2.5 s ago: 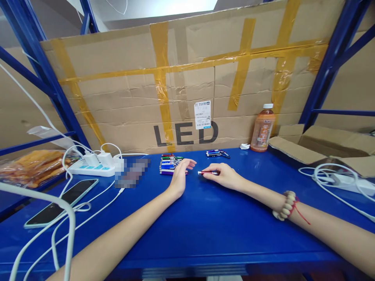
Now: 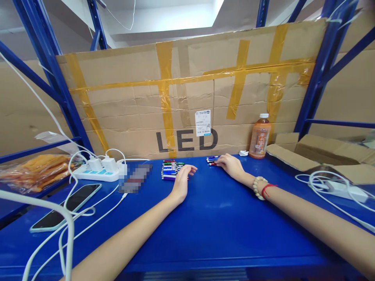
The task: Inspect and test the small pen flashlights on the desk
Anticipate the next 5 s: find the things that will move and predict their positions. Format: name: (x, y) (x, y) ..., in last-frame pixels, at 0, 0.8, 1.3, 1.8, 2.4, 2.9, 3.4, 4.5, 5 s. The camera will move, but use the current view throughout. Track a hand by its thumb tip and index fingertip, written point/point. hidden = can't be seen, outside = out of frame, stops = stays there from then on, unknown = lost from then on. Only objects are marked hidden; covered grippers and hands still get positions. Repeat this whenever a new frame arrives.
purple pen flashlight: (169, 178) (169, 178) (169, 178) (169, 178) (194, 180) (194, 180) (196, 177) stops
left hand: (188, 167)/(197, 171) (200, 175)/(205, 173) (207, 186)/(213, 177) (197, 176)/(201, 172) (197, 186)/(197, 178) (196, 181)/(198, 169) (194, 178)/(197, 170) (193, 170)/(192, 168) (194, 170)/(194, 170)
right hand: (217, 163)/(214, 165) (208, 165)/(204, 164) (193, 188)/(189, 188) (194, 186)/(198, 184) (199, 176)/(197, 175) (197, 180)/(197, 182) (198, 180)/(194, 177) (196, 181)/(192, 178) (193, 179)/(190, 178)

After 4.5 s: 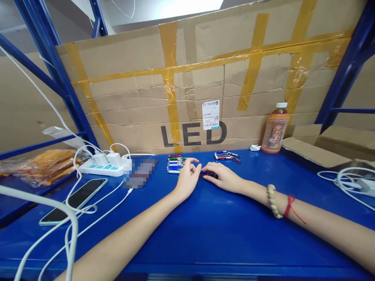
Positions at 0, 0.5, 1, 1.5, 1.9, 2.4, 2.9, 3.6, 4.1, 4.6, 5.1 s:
purple pen flashlight: (208, 173) (206, 172) (206, 176) (209, 174) (209, 171) (210, 173) (209, 173) (218, 166) (226, 162) stops
silver pen flashlight: (174, 172) (174, 172) (174, 172) (174, 172) (174, 172) (174, 172) (174, 172) (174, 172) (174, 172) (174, 172) (183, 173)
left hand: (200, 165)/(199, 163) (202, 165)/(201, 165) (191, 161)/(198, 164) (191, 160)/(198, 165) (191, 160)/(198, 165) (192, 161)/(199, 165) (192, 162)/(199, 165) (193, 161)/(199, 165) (192, 161)/(199, 165) (195, 163)/(202, 169) (197, 164)/(202, 170)
right hand: (203, 177)/(200, 174) (201, 175)/(197, 174) (201, 175)/(198, 177) (203, 176)/(197, 176) (203, 175)/(198, 171) (203, 175)/(199, 174) (203, 175)/(199, 174) (216, 167)/(209, 167) (227, 161)/(222, 160) (226, 162)/(222, 163) (200, 183)/(195, 178)

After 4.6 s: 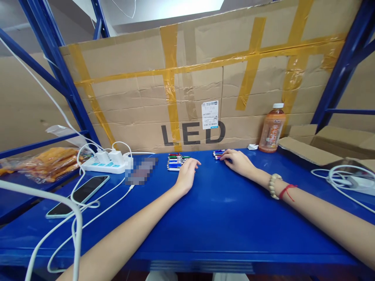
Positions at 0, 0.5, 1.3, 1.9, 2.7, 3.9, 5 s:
silver pen flashlight: (174, 169) (183, 171) (197, 173) (198, 174) (199, 173) (200, 171) (203, 165)
left hand: (194, 161)/(201, 166) (196, 162)/(201, 167) (188, 162)/(194, 163) (190, 163)/(195, 164) (191, 164)/(196, 165) (192, 165)/(196, 164) (203, 165)/(205, 161)
right hand: (225, 160)/(220, 161) (199, 180)/(194, 175) (204, 171)/(201, 168) (203, 176)/(200, 175) (202, 176)/(199, 174) (204, 172)/(201, 171) (204, 161)/(206, 174)

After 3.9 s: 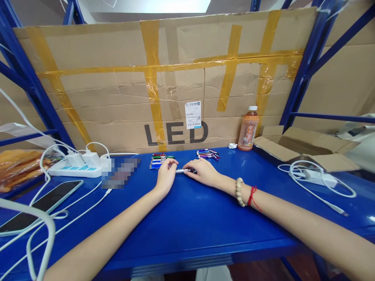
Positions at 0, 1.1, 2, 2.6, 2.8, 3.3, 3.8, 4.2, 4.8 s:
left hand: (174, 165)/(178, 164) (184, 165)/(187, 160) (172, 160)/(178, 161) stops
right hand: (186, 172)/(184, 171) (185, 160)/(188, 174) (183, 170)/(182, 173) (182, 172)/(181, 175) (182, 173)/(181, 175) (183, 171)/(180, 174) (182, 173)/(182, 176) (180, 176)/(183, 179) (180, 174)/(183, 179)

